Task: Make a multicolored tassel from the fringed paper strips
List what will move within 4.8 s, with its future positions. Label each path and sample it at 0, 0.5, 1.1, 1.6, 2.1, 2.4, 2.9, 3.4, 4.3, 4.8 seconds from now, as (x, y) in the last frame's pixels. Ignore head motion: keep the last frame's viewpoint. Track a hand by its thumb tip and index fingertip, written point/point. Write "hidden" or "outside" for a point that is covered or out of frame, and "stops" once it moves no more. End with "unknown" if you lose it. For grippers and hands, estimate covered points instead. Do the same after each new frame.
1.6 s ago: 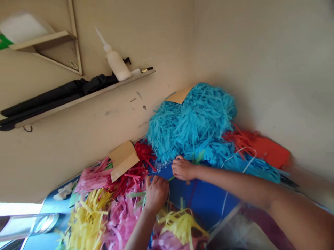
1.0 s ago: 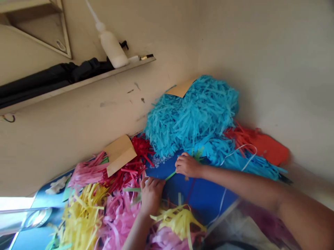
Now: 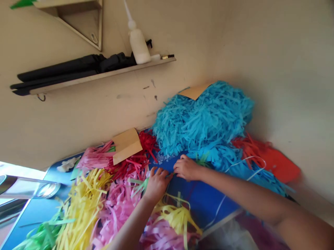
green paper tassel: (202, 162) (193, 179) (166, 228) (153, 236) outside outside outside (163, 242) (165, 218) (173, 205)
left hand: (169, 177)/(175, 175) (158, 173)/(164, 171) (146, 194)/(147, 190) (141, 213)/(144, 208) (109, 218)/(110, 215) (142, 200)/(144, 197) (160, 201)/(162, 202) (165, 205)/(167, 204) (169, 206)/(170, 203) (169, 204)/(173, 202)
right hand: (177, 173)/(177, 173) (162, 168)/(165, 172) (145, 195)/(151, 189) (134, 216)/(142, 210) (168, 161)/(166, 162) (166, 172)/(162, 173) (165, 197)/(165, 194) (172, 196)/(170, 195) (173, 200)/(172, 202) (176, 198)/(173, 201)

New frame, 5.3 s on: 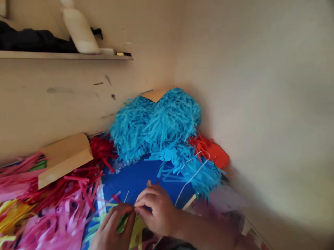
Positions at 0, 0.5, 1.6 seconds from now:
green paper tassel: (123, 222) hidden outside
white string: (190, 179) (185, 188) (165, 214)
right hand: (133, 210)/(133, 211) (185, 165)/(185, 167) (106, 231)/(105, 243)

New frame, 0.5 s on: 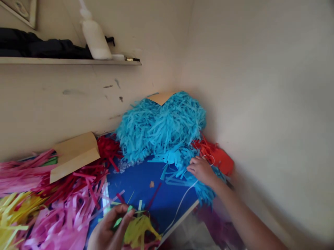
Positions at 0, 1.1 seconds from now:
white string: (188, 191) (170, 215)
right hand: (189, 168)/(189, 170) (112, 227)/(111, 238)

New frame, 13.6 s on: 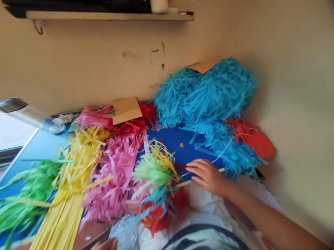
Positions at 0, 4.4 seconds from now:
multicolored bunch of paper tassels: (158, 191) outside
white string: (222, 153) (311, 209)
right hand: (193, 176)/(187, 171) outside

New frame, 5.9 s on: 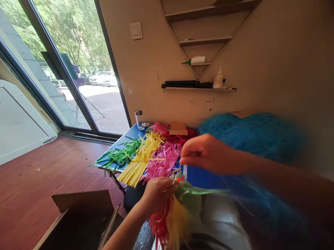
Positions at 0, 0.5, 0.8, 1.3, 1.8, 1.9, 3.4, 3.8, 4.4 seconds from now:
green paper tassel: (192, 196) (178, 217) (204, 207) (245, 183) (263, 192) (265, 192) (204, 199) hidden hidden
multicolored bunch of paper tassels: (172, 219) (162, 228) (188, 215) (224, 195) (234, 180) (237, 187) (221, 212) (210, 204) (192, 191)
white string: (177, 171) (228, 170) (199, 187) (235, 175) (253, 174) (254, 169) (263, 187) (244, 179) (305, 245)
left hand: (177, 185)/(178, 191) (171, 191)/(167, 196) (197, 189)/(191, 188) (213, 169)/(210, 175) (225, 159)/(221, 163) (234, 164)/(234, 172) (232, 192)/(231, 199) unknown
right hand: (180, 160)/(185, 164) (254, 166)/(246, 151) (206, 191)/(198, 185) (242, 176)/(242, 182) (254, 173)/(257, 181) (255, 171)/(255, 181) (240, 196)/(237, 198) outside (305, 206)/(298, 172)

